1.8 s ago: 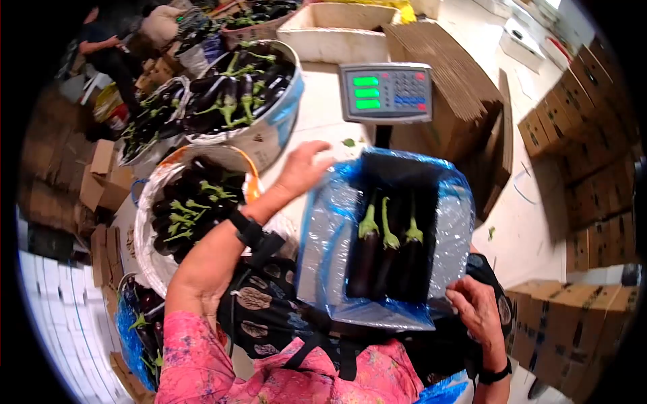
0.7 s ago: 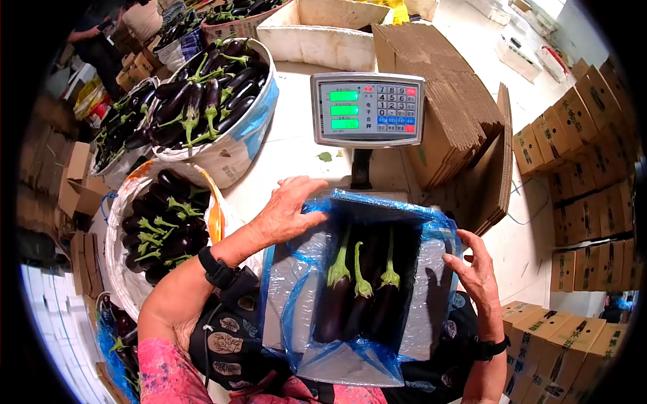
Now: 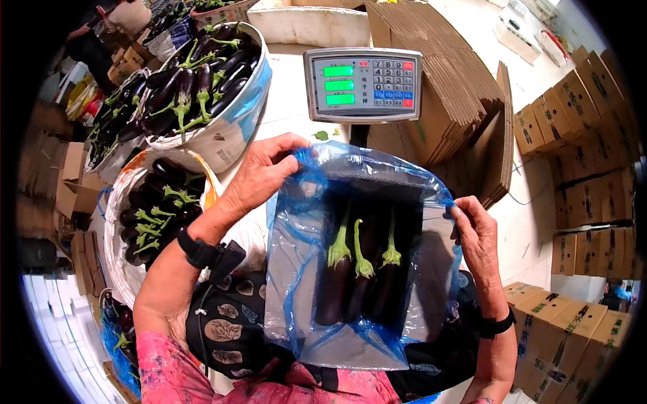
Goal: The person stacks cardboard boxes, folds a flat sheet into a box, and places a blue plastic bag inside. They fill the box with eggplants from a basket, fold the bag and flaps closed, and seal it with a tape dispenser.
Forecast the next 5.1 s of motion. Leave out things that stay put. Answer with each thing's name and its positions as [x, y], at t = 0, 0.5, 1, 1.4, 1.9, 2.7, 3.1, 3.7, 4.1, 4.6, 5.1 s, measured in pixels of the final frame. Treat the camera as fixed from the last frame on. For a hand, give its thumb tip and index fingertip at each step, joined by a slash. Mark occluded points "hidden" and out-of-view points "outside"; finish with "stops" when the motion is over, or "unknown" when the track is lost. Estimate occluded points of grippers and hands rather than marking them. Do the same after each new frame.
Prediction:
blue plastic bag: [360, 257] [351, 289] [335, 300] [357, 305] [358, 308] [367, 318] [363, 289] [356, 279] [356, 258] [356, 259] [362, 271]
left hand: [302, 166]/[313, 159] [292, 219]/[304, 187] [275, 226]/[276, 227] [285, 335]/[296, 298] [287, 354]/[297, 345] [273, 315]/[285, 305] [294, 327]/[293, 317] [298, 286]/[291, 276] [331, 272]/[339, 260] [332, 273]/[341, 267] [332, 274]/[330, 264]
right hand: [453, 211]/[450, 211] [416, 310]/[423, 289] [402, 342]/[406, 335] [406, 353]/[411, 336] [417, 374]/[411, 375] [452, 346]/[448, 348] [394, 343]/[398, 328] [411, 280]/[410, 258] [361, 262]/[371, 257] [367, 247]/[373, 245] [393, 276]/[397, 270]

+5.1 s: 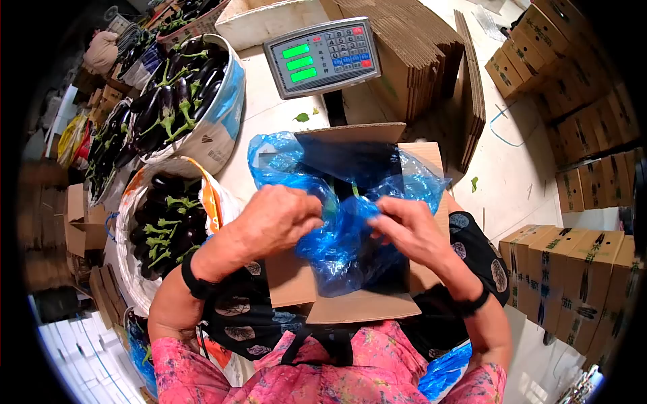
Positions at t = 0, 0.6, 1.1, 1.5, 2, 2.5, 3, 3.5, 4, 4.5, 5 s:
blue plastic bag: [346, 214] [354, 222] [359, 232] [359, 242] [338, 234] [346, 244] [350, 225] [347, 239] [336, 242] [339, 244] [346, 231]
left hand: [317, 221]/[313, 212] [308, 172]/[317, 125] [319, 238]/[312, 229] [351, 215]/[345, 167] [327, 195]/[331, 190] [315, 243]/[320, 232] [384, 260]/[386, 246] [328, 241]/[330, 228] [358, 221]/[357, 206] [351, 205]/[355, 194] [342, 190]/[343, 184]
right hand: [378, 214]/[382, 208] [393, 197]/[396, 190] [413, 184]/[415, 158] [350, 187]/[350, 188] [338, 282]/[346, 236] [374, 222]/[372, 227] [368, 207]/[367, 202] [362, 207]/[362, 208] [368, 206]/[361, 199] [374, 222]/[366, 213] [360, 211]/[355, 203]

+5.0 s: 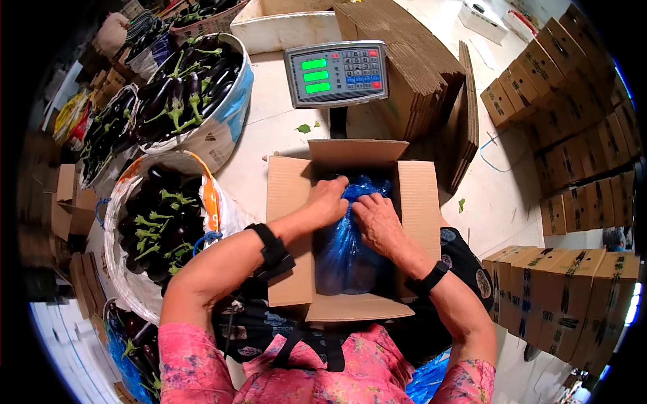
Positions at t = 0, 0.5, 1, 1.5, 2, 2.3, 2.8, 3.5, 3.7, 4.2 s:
brown cardboard box: [354, 232] [354, 232] [354, 232] [354, 232] [353, 239] [354, 237] [354, 234] [341, 233] [345, 215] [354, 211]
blue plastic bag: [352, 234] [355, 235] [353, 241] [361, 243] [371, 243] [371, 243] [371, 243] [371, 243] [371, 243] hidden
left hand: [344, 199]/[345, 194] [333, 203]/[330, 202] [333, 199]/[338, 194] [349, 155]/[366, 137] [345, 221]/[347, 196] [346, 259]/[350, 202] [337, 264]/[349, 205] [296, 174]/[290, 160] [310, 148]/[305, 137] [365, 168]/[361, 135]
right hand: [360, 220]/[356, 212] [356, 232]/[350, 224] [345, 222]/[340, 213] [340, 238]/[344, 221] [367, 323]/[357, 284] [368, 282]/[374, 268] [428, 234]/[433, 219] [360, 304]/[364, 253] [356, 287]/[361, 235] [354, 283]/[361, 230]

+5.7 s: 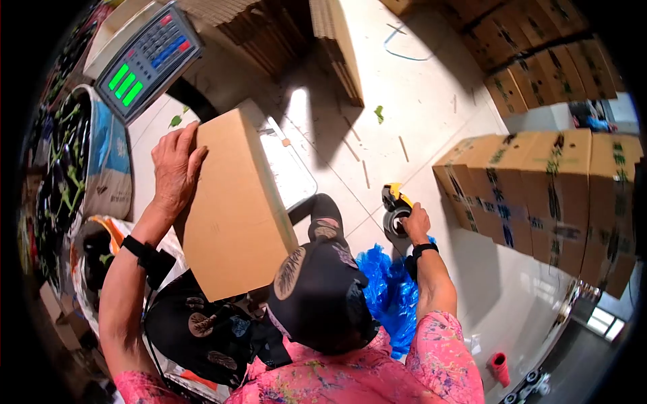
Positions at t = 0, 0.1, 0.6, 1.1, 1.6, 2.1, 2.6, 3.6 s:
brown cardboard box: [237, 204] [231, 207] [222, 213] [217, 211] [215, 207] [208, 215] stops
yellow tape dispenser: [397, 210] [393, 213] [419, 151] [379, 151] [208, 176] [186, 189] [159, 216] [188, 217]
left hand: [200, 150]/[194, 123] [200, 150]/[194, 124] [199, 152]/[188, 130] [195, 156]/[182, 136] [195, 157]/[180, 134] [122, 194]/[145, 187] [131, 215]/[143, 216] [150, 222]/[153, 227]
right hand: [402, 219]/[413, 209] [400, 219]/[409, 213] [424, 159]/[397, 147] [399, 201]/[366, 138] [212, 231]/[214, 146] [200, 229]/[186, 174] [189, 237]/[169, 188] [208, 231]/[186, 196]

